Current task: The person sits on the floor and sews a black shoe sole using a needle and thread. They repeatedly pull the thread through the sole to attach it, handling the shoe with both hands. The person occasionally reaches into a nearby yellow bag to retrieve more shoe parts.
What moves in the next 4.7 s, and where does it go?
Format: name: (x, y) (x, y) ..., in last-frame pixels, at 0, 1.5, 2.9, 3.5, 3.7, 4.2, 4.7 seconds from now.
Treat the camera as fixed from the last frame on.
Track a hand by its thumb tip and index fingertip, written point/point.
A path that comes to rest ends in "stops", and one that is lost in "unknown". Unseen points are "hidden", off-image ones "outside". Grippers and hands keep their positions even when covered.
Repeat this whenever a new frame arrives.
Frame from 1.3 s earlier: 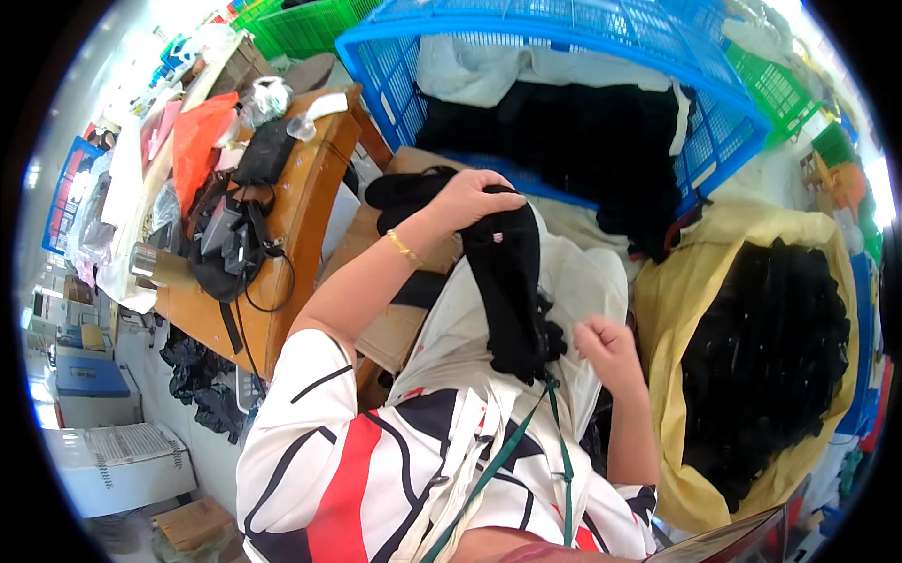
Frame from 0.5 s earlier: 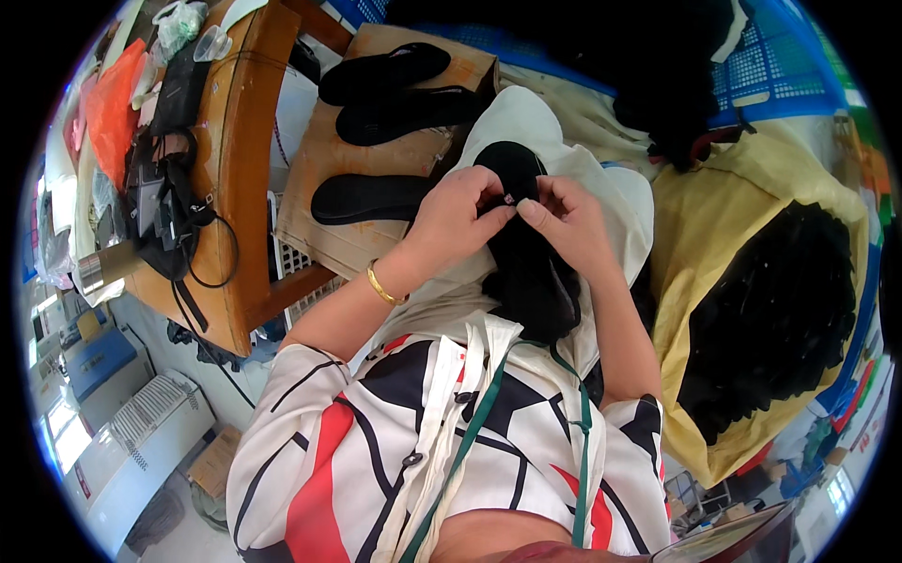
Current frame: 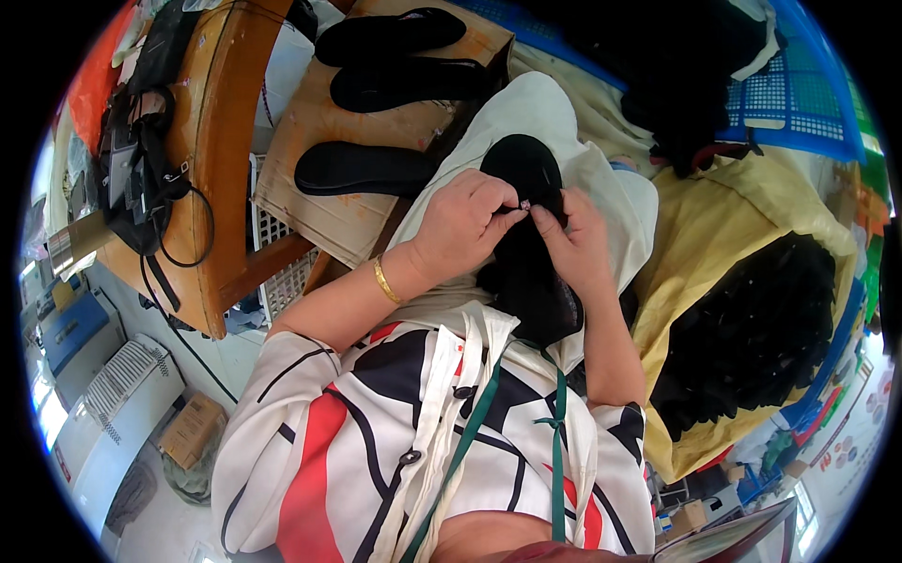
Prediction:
black fabric shoe: (533, 242) (503, 243) (496, 228) stops
sewing needle with thread: hidden hidden (531, 198) (510, 189) stops
left hand: (516, 214)/(508, 203) (507, 162)/(500, 156) (504, 163)/(491, 167) (506, 166)/(493, 171) (503, 167)/(491, 172) (508, 166)/(501, 175) (507, 168)/(501, 175)
right hand: (535, 212)/(541, 202) (554, 211)/(536, 239) (532, 222)/(526, 221) (515, 216)/(511, 210) (513, 209)/(513, 204) (518, 205)/(524, 202) (518, 204)/(523, 202)

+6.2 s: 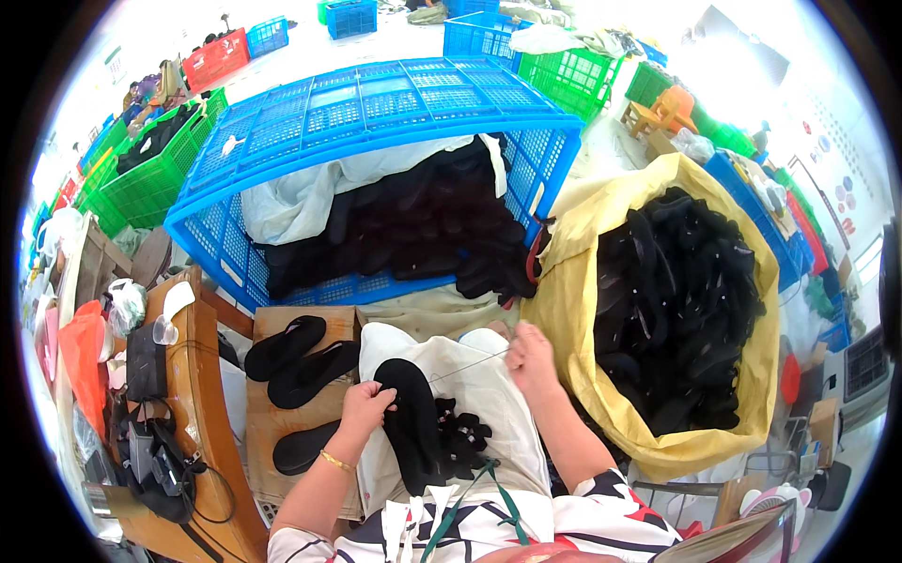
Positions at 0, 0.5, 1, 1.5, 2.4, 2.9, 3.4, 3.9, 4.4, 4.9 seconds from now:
black fabric shoe: (413, 425) (411, 427) (416, 424) (410, 433) (412, 446) (412, 449) (421, 451) (424, 453) (416, 450) (425, 450)
sewing needle with thread: (509, 346) (468, 346) (425, 344) (396, 381) (460, 398) (439, 399) (452, 398) (449, 397) (446, 393) hidden
left hand: (395, 391)/(391, 400) (398, 389)/(392, 394) (397, 401)/(397, 386) (399, 404)/(396, 387) (425, 413)/(433, 404) (420, 417)/(429, 401) (426, 417)/(437, 402) (426, 420)/(434, 406) stops
right hand: (518, 325)/(515, 333) (413, 398)/(418, 387) (422, 349)/(426, 352) (411, 377)/(408, 394) (472, 401)/(466, 415) (451, 401)/(446, 418) (464, 398)/(458, 414) (459, 400)/(453, 413) (459, 382)/(454, 395) (455, 407)/(450, 422)

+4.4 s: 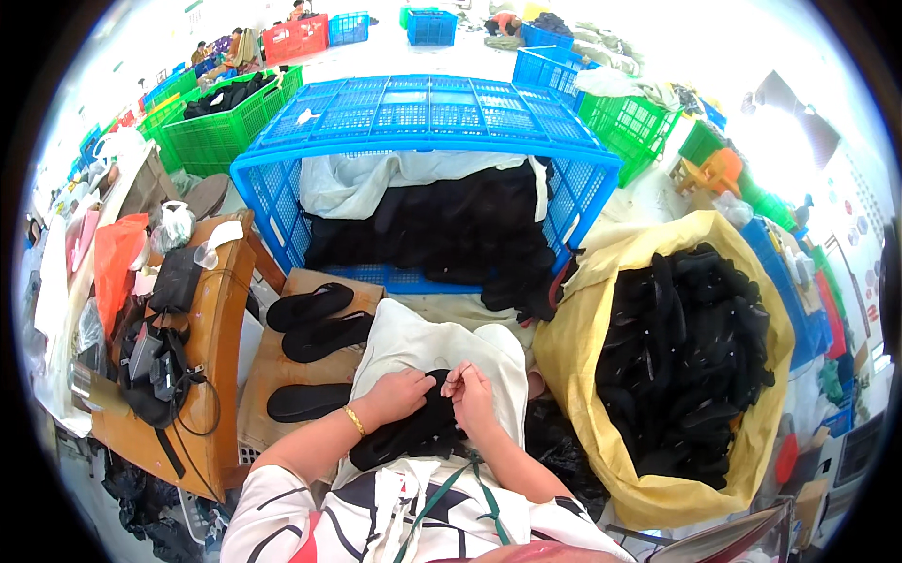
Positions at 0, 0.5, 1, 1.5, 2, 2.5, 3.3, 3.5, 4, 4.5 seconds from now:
black fabric shoe: (406, 424) (415, 427) (409, 427) (411, 425) (411, 424) (424, 430) (412, 431) (411, 428) (418, 424) (421, 426)
sewing needle with thread: (448, 374) hidden hidden hidden (462, 421) (449, 409) (432, 393) (433, 391) (479, 394) hidden
right hand: (463, 367)/(455, 378) (453, 387)/(445, 400) (442, 395)/(442, 414) (448, 390)/(442, 402) (464, 422)/(465, 420) (526, 406)/(522, 404) (442, 393)/(443, 390) (442, 393)/(443, 388) (485, 375)/(482, 380) (492, 381)/(491, 387)

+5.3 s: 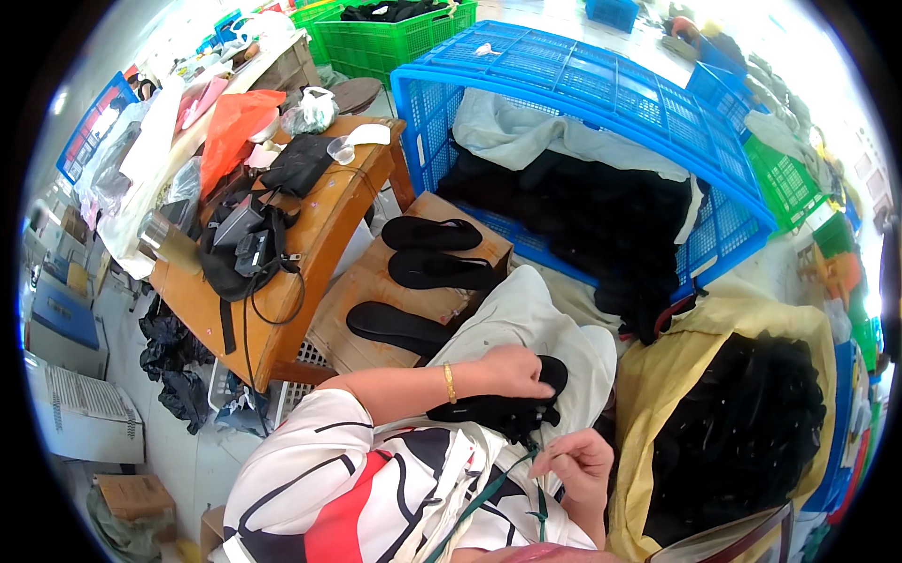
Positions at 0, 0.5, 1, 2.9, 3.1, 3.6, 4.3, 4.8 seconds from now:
black fabric shoe: (500, 403) (493, 400) (487, 398) (506, 385) (503, 388) (496, 391) stops
thread snips: (536, 445) (536, 445) (536, 445) hidden (540, 451) (552, 408) (543, 382) (519, 403)
left hand: (541, 387)/(523, 381) (523, 374)/(516, 376) (523, 369)/(522, 372) (542, 361)/(534, 360) (542, 365)/(537, 362) (535, 363)/(529, 364) stops
right hand: (556, 460)/(555, 452) (537, 378)/(540, 378) (533, 372)/(536, 373) (515, 440)/(541, 435) (529, 470)/(552, 460) (546, 413)/(548, 408) (542, 384)/(552, 391) (515, 408)/(535, 393)

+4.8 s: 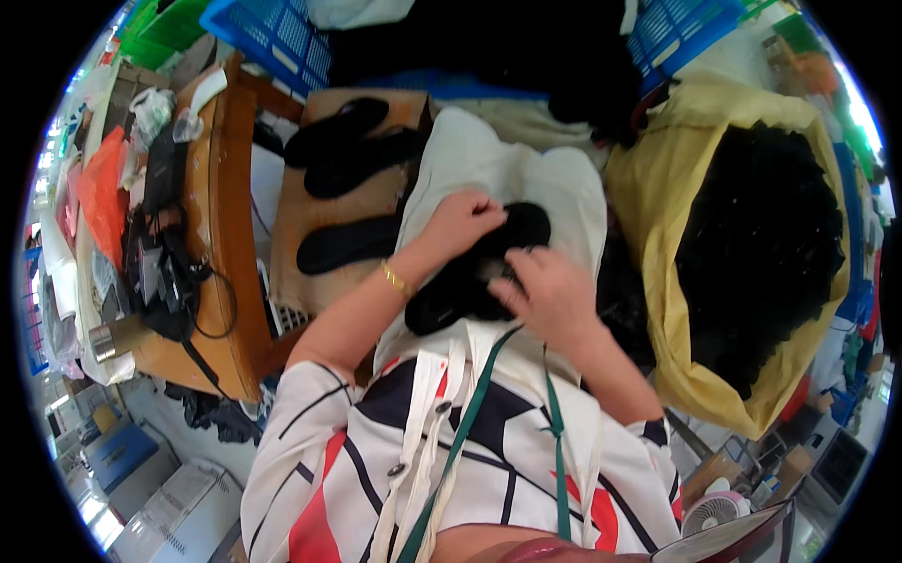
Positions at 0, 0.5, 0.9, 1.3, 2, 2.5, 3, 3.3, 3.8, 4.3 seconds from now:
black fabric shoe: (475, 270) (482, 278) (486, 274) (493, 238) (490, 248) (495, 239) (771, 273) hidden hidden hidden
sewing needle with thread: hidden (610, 246) (639, 258) hidden hidden hidden hidden hidden (575, 265) (554, 241)
thread snips: (505, 273) (499, 301) stops
small black bow with rhinestone: hidden hidden hidden hidden hidden hidden hidden hidden (533, 249) (526, 211)
left hand: (500, 217)/(496, 219) (487, 261)/(482, 255) (505, 262)/(491, 253) (494, 266)/(495, 259) (483, 254)/(494, 248) (502, 287)/(478, 274) (531, 270)/(536, 265) (498, 244)/(494, 237) (526, 239)/(519, 232) (521, 202)/(511, 203)
right hand: (500, 285)/(516, 259) (641, 238)/(636, 240) (654, 253)/(651, 252) (557, 238)/(560, 246) (514, 276)/(534, 263) (528, 290)/(534, 274) (744, 327)/(734, 309) (677, 303)/(667, 301) (583, 266)/(578, 266) (556, 252)/(560, 240)

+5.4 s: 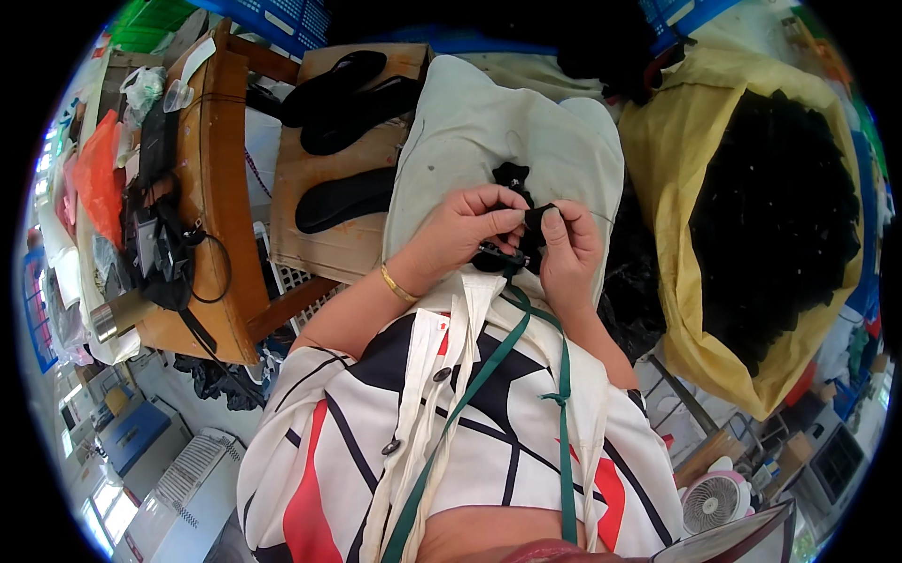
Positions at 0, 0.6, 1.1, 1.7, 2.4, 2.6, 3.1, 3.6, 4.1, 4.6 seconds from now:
sewing needle with thread: hidden (533, 226) (522, 239) (514, 247) (518, 240) (515, 235) (552, 246) (597, 261) hidden hidden
small black bow with rhinestone: (530, 218) (510, 232) (509, 239) (503, 248) (507, 241) (507, 234) (505, 233) (505, 231) (507, 217) hidden
left hand: (515, 213)/(526, 211) (501, 238)/(513, 220) (502, 248)/(515, 230) (501, 259)/(508, 241) (505, 254)/(509, 240) (505, 244)/(509, 231) (506, 244)/(508, 229) (502, 233)/(504, 220) (503, 235)/(503, 226) (361, 209)/(354, 181)
right hand: (547, 216)/(544, 211) (551, 231)/(544, 226) (548, 245)/(535, 238) (528, 251)/(520, 248) (530, 233)/(527, 222) (531, 234)/(534, 229) (525, 234)/(530, 225) (623, 238)/(615, 248) (541, 237)/(543, 216) (550, 202)/(547, 207)

